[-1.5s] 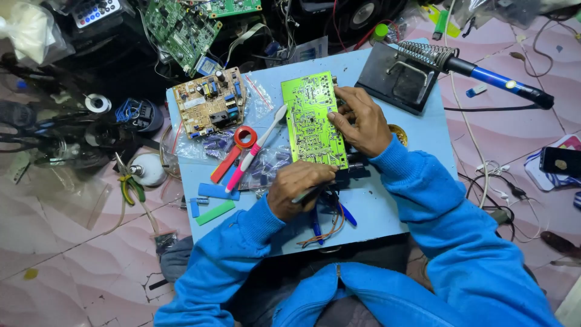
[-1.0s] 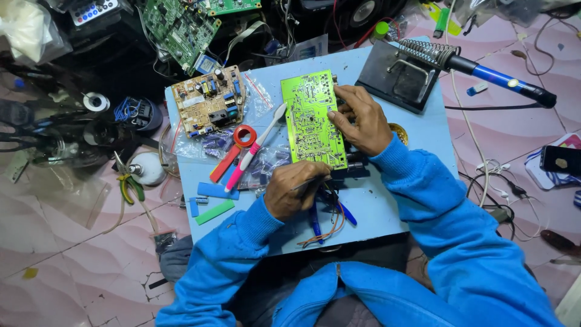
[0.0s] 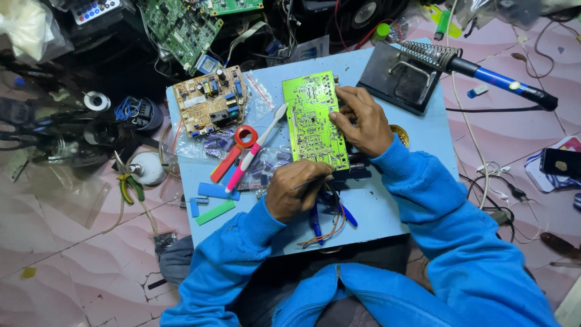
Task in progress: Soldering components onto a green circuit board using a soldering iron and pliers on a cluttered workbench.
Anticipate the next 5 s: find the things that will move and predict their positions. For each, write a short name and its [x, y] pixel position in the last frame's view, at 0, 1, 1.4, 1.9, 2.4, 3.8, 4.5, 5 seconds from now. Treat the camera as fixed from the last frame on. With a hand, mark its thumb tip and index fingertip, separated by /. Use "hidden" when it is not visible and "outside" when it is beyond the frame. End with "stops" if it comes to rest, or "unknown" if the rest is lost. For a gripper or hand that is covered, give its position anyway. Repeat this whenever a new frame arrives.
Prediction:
metal tweezers: [310, 181] [309, 178] [309, 178] [308, 177] [293, 166] [296, 162] [269, 136] [270, 145]
left hand: [325, 174]/[328, 173] [326, 173]/[330, 172] [326, 174]/[330, 172] [327, 173]/[329, 172] [317, 164]/[318, 161] [316, 160]/[316, 160] [267, 144]/[257, 143] [267, 151]/[253, 151]

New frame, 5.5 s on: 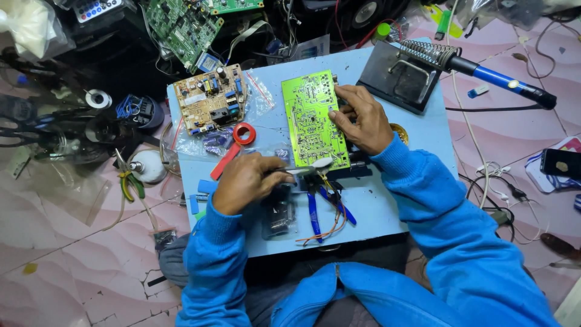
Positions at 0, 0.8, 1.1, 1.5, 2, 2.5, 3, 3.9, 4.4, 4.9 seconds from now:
blue and black soldering iron: [474, 70] [474, 70] [474, 70] [474, 70] [474, 70] [475, 66] [526, 160] [480, 151] [477, 149] [477, 143]
pink and white toothbrush: [281, 172] [265, 155] [275, 159] [266, 160] [275, 157] stops
metal tweezers: [290, 169] [275, 150] [283, 146] [268, 125] [274, 89] [275, 94] [273, 95] [276, 97] stops
left hand: [287, 178]/[284, 173] [272, 160]/[269, 157] [285, 156]/[280, 158] [271, 135]/[261, 142] [268, 103]/[267, 97] [272, 105]/[271, 103] [271, 105]/[269, 103] [272, 106]/[269, 107] stops
right hand: [333, 109]/[337, 86] [333, 109]/[337, 87] [332, 110]/[336, 90] [333, 112]/[337, 91] [351, 96]/[341, 88] [496, 75]/[526, 57] [580, 201]/outside [503, 149]/[514, 143] [487, 143]/[502, 138] [488, 132]/[501, 136]

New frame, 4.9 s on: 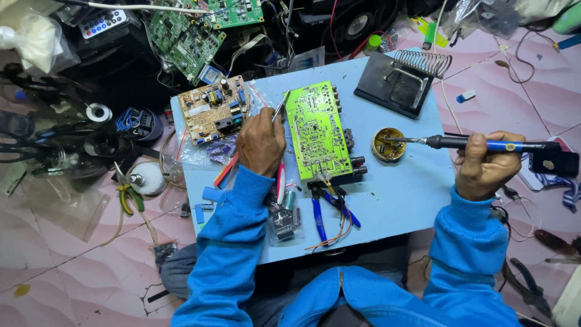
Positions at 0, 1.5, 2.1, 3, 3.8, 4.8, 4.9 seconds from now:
blue and black soldering iron: [472, 144] [470, 146] [473, 143] [388, 99] [359, 120] [354, 126] [354, 126]
metal tweezers: [281, 108] [280, 108] [279, 108] [265, 108] [268, 121] stops
left hand: [275, 117]/[273, 117] [275, 118]/[272, 117] [275, 117]/[272, 117] [261, 121]/[261, 113] [365, 137]/[373, 132] [370, 145]/[377, 137] [370, 146]/[379, 139]
right hand: [480, 133]/[492, 136] [484, 137]/[490, 137] [494, 129]/[490, 139] [404, 87]/[404, 92] [355, 126]/[361, 113] [374, 135]/[356, 122] [380, 136]/[357, 123]

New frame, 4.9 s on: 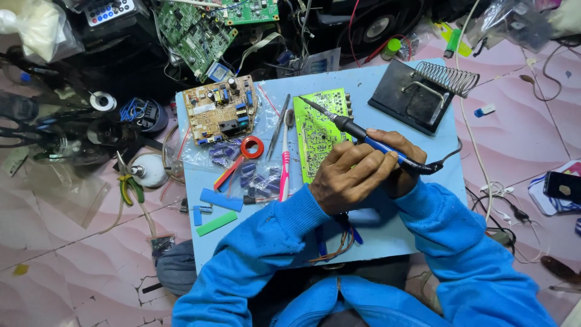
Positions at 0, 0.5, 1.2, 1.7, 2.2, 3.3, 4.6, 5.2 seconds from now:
bright green circuit board: [323, 134] [323, 134] [333, 152] [318, 142] [314, 135] [312, 135] [319, 133] [316, 134]
blue and black soldering iron: [368, 138] [389, 129] [407, 123] [422, 122] [417, 124] [414, 133] [413, 138] [411, 140]
left hand: [384, 163]/[394, 156] [361, 148]/[357, 133] [313, 146]/[296, 123] [293, 133]/[288, 119] [284, 128]/[279, 113] [288, 131]/[274, 108] stops
right hand: [394, 150]/[371, 132] [384, 135]/[390, 121] [412, 129]/[418, 116] [440, 122]/[428, 111] [446, 128]/[430, 115] [436, 121]/[422, 127] [438, 124]/[420, 132] [430, 127]/[418, 133]

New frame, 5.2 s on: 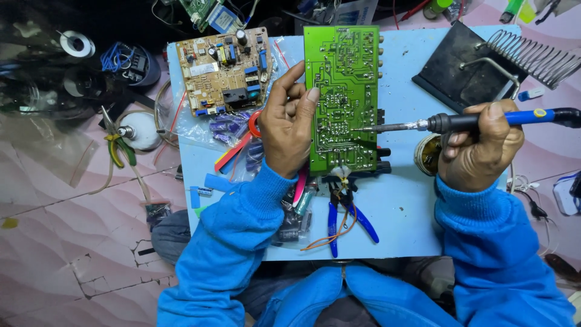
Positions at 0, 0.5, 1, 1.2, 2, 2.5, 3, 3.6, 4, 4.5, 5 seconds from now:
blue and black soldering iron: [468, 122] [465, 117] [465, 117] [465, 117] [464, 115] [461, 114] [464, 111] [469, 111] stops
left hand: [316, 97]/[302, 64] [315, 93]/[302, 62] [318, 94]/[304, 63] [318, 93]/[304, 62] [318, 93]/[305, 62] [317, 93]/[303, 62] [317, 93]/[303, 62] [311, 90]/[303, 64] [312, 90]/[304, 64] [311, 94]/[304, 68] [287, 82]/[285, 68]
right hand: [501, 109]/[478, 114] [491, 102]/[468, 109] [487, 101]/[466, 109] [486, 101]/[467, 110] [492, 101]/[466, 108] [487, 97]/[473, 107] [505, 92]/[477, 108] [515, 93]/[480, 108] [515, 93]/[480, 109] [516, 93]/[484, 107] [518, 95]/[486, 106]

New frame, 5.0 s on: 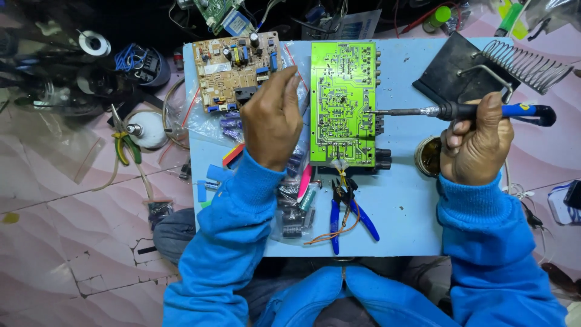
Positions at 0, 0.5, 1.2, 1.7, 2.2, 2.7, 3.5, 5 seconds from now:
blue-handled cutting pliers: [348, 213] [348, 213] [348, 213] [348, 213] [348, 213] [348, 213] [357, 211] [298, 150]
left hand: [294, 81]/[293, 68] [222, 62]/[219, 66] [223, 73]/[219, 75] [268, 125]/[263, 126] [313, 182]/[297, 171] [302, 181]/[295, 172] [368, 247]/[373, 239] [300, 181]/[292, 168]

